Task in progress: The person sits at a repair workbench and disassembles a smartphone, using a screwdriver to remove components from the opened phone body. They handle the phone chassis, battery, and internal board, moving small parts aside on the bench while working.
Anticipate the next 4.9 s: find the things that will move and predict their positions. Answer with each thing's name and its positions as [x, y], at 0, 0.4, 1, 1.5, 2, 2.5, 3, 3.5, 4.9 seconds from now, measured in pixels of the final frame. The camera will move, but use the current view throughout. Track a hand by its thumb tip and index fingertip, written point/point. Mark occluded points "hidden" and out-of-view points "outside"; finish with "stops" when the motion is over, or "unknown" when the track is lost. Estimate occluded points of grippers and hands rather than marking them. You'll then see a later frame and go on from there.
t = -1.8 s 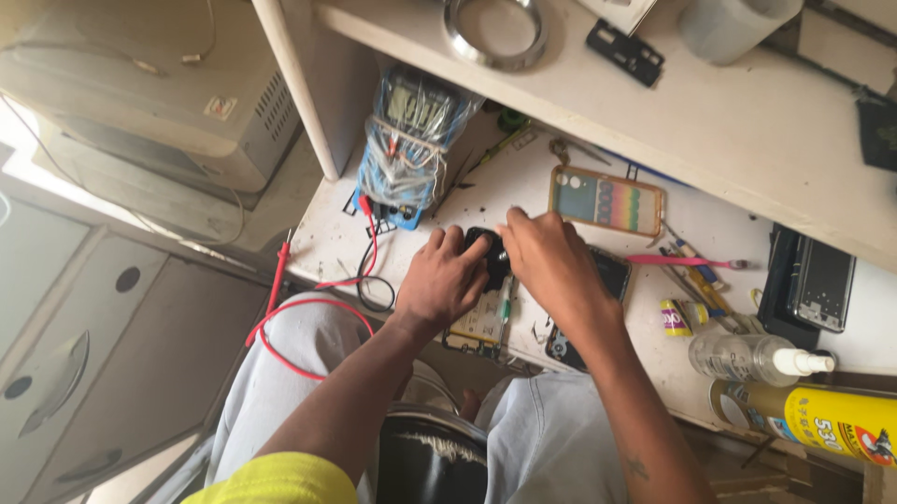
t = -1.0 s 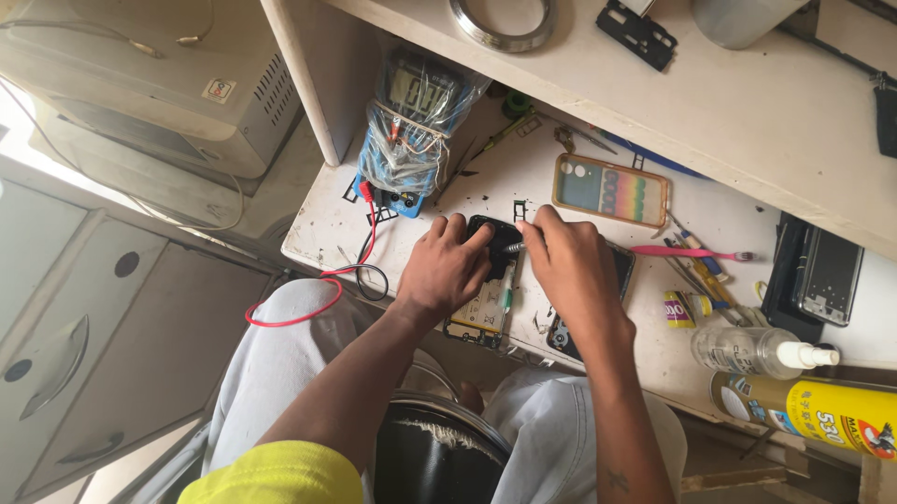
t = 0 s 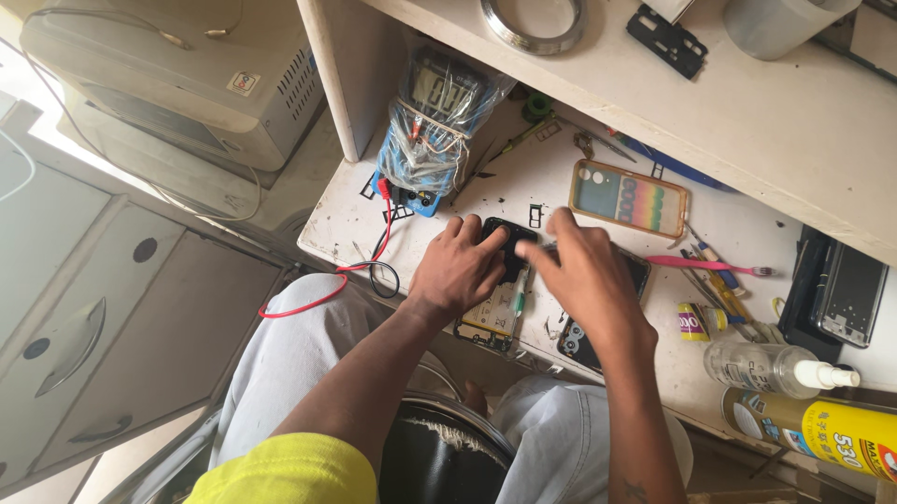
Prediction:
slim silver metal screwdriver: [542, 248] [534, 251] [531, 256] [531, 255] [531, 254] [532, 253] [527, 250] [540, 248] [527, 220]
right hand: [526, 244]/[545, 233] [539, 233]/[550, 233] [533, 236]/[546, 240] [522, 244]/[531, 235] [528, 248]/[537, 233] [540, 240]/[550, 237] [526, 232]/[550, 232] [541, 248]/[551, 245] [521, 222]/[526, 213]

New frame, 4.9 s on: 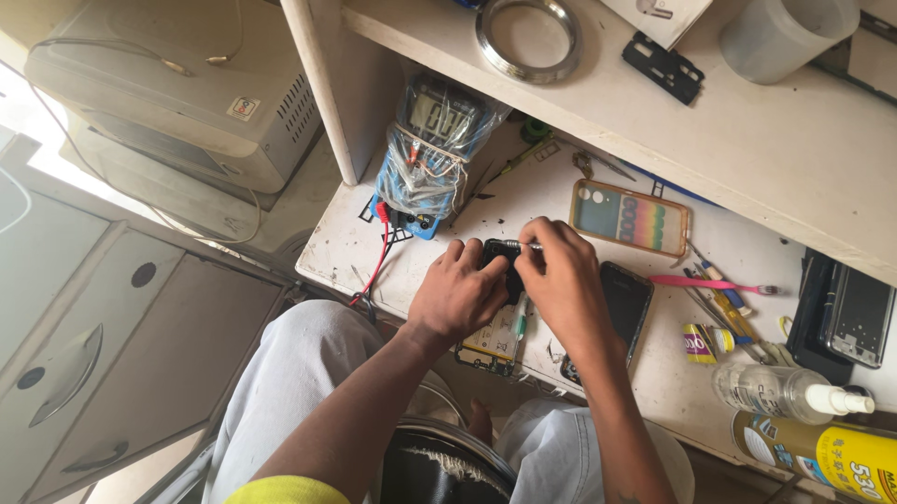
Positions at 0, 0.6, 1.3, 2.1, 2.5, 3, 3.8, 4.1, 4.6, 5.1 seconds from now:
slim silver metal screwdriver: [527, 246] hidden hidden hidden hidden hidden [498, 233] stops
right hand: [522, 249]/[526, 240] [509, 246]/[512, 241] [511, 223]/[522, 241] [483, 241]/[493, 235] [511, 225]/[516, 236] [505, 226]/[509, 224] [498, 224]/[519, 225] [504, 234]/[511, 226] [492, 217]/[516, 224] [511, 237]/[506, 227]

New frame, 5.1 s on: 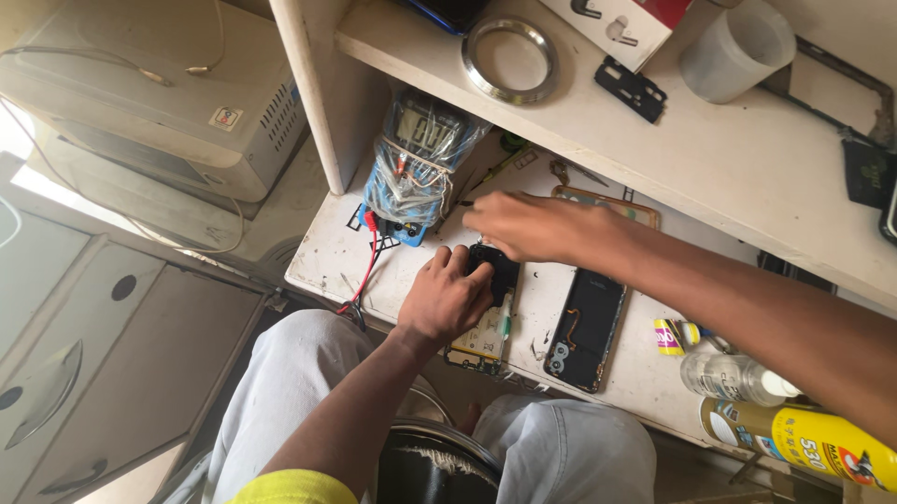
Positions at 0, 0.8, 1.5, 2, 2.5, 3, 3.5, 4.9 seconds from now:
right hand: [498, 244]/[493, 235] [487, 230]/[505, 224] [467, 234]/[481, 231] [487, 228]/[480, 214] [476, 223]/[477, 205] [494, 229]/[485, 217] [486, 226]/[490, 231] [479, 232]/[469, 219]

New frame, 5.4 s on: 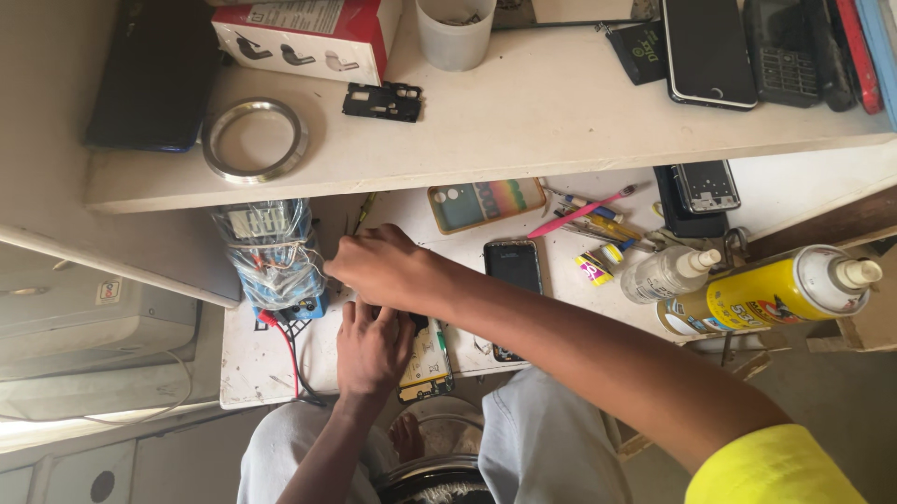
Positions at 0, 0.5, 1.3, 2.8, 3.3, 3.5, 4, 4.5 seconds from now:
right hand: [359, 280]/[342, 274] [358, 270]/[344, 261] [358, 266]/[340, 253] [344, 269]/[339, 253] [368, 274]/[331, 270] [359, 271]/[346, 270] [369, 266]/[347, 256] [367, 265]/[357, 258]

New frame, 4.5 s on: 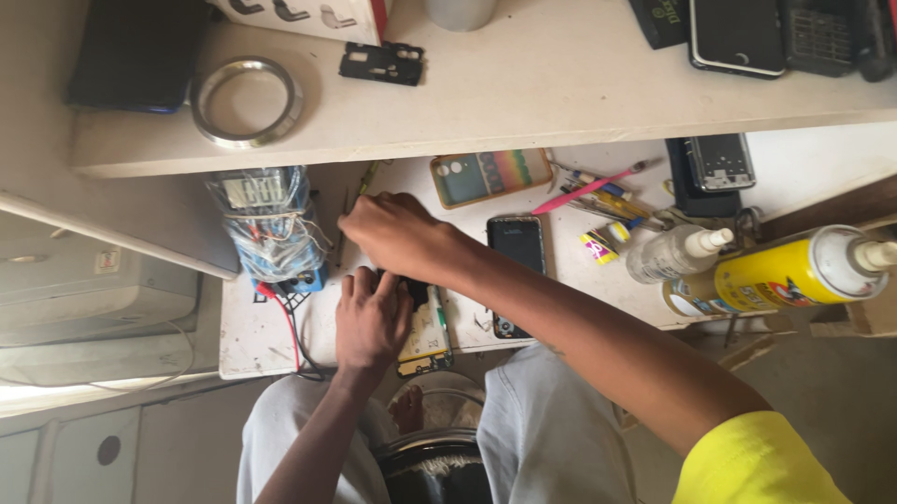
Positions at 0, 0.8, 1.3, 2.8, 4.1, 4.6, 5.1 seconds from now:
slim silver metal screwdriver: hidden [476, 220] [478, 250] [458, 259] [455, 259] [455, 261] [447, 268]
left hand: [406, 297]/[397, 278] [412, 285]/[392, 250] [409, 284]/[401, 241] [398, 284]/[394, 242] [401, 290]/[399, 250] [402, 288]/[399, 251] [397, 286]/[392, 247]
right hand: [366, 239]/[355, 232] [486, 219]/[488, 217] [486, 248]/[489, 247] [466, 268]/[468, 265] [464, 264]/[463, 254] [458, 265]/[461, 256] [453, 274]/[456, 264]

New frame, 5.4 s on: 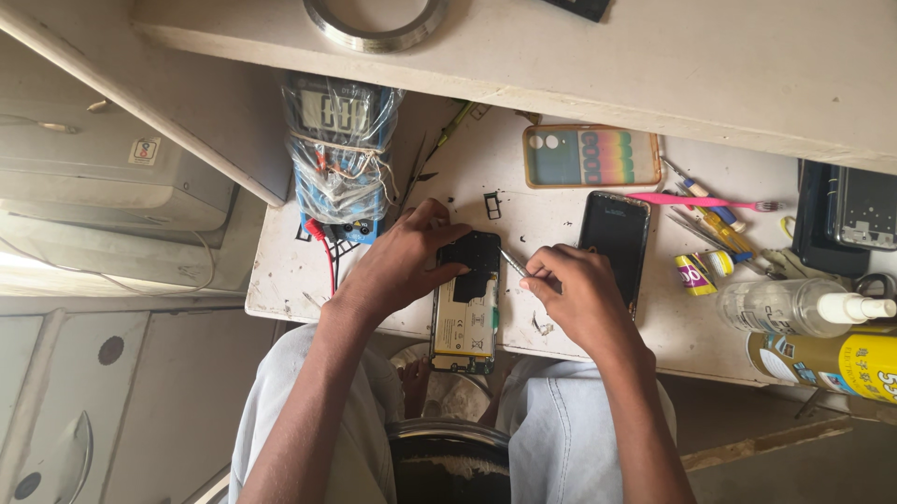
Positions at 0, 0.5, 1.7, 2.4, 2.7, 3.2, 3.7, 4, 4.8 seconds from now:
slim silver metal screwdriver: [520, 269] [526, 271] [525, 277] [518, 280] [518, 281] [520, 280] [543, 256] [526, 245] [507, 238]
right hand: [523, 281]/[533, 270] [529, 281]/[541, 276] [532, 290]/[542, 281] [523, 291]/[536, 282] [523, 292]/[539, 283] [527, 292]/[537, 287] [551, 277]/[557, 266] [529, 255]/[524, 238] [510, 246]/[499, 230]

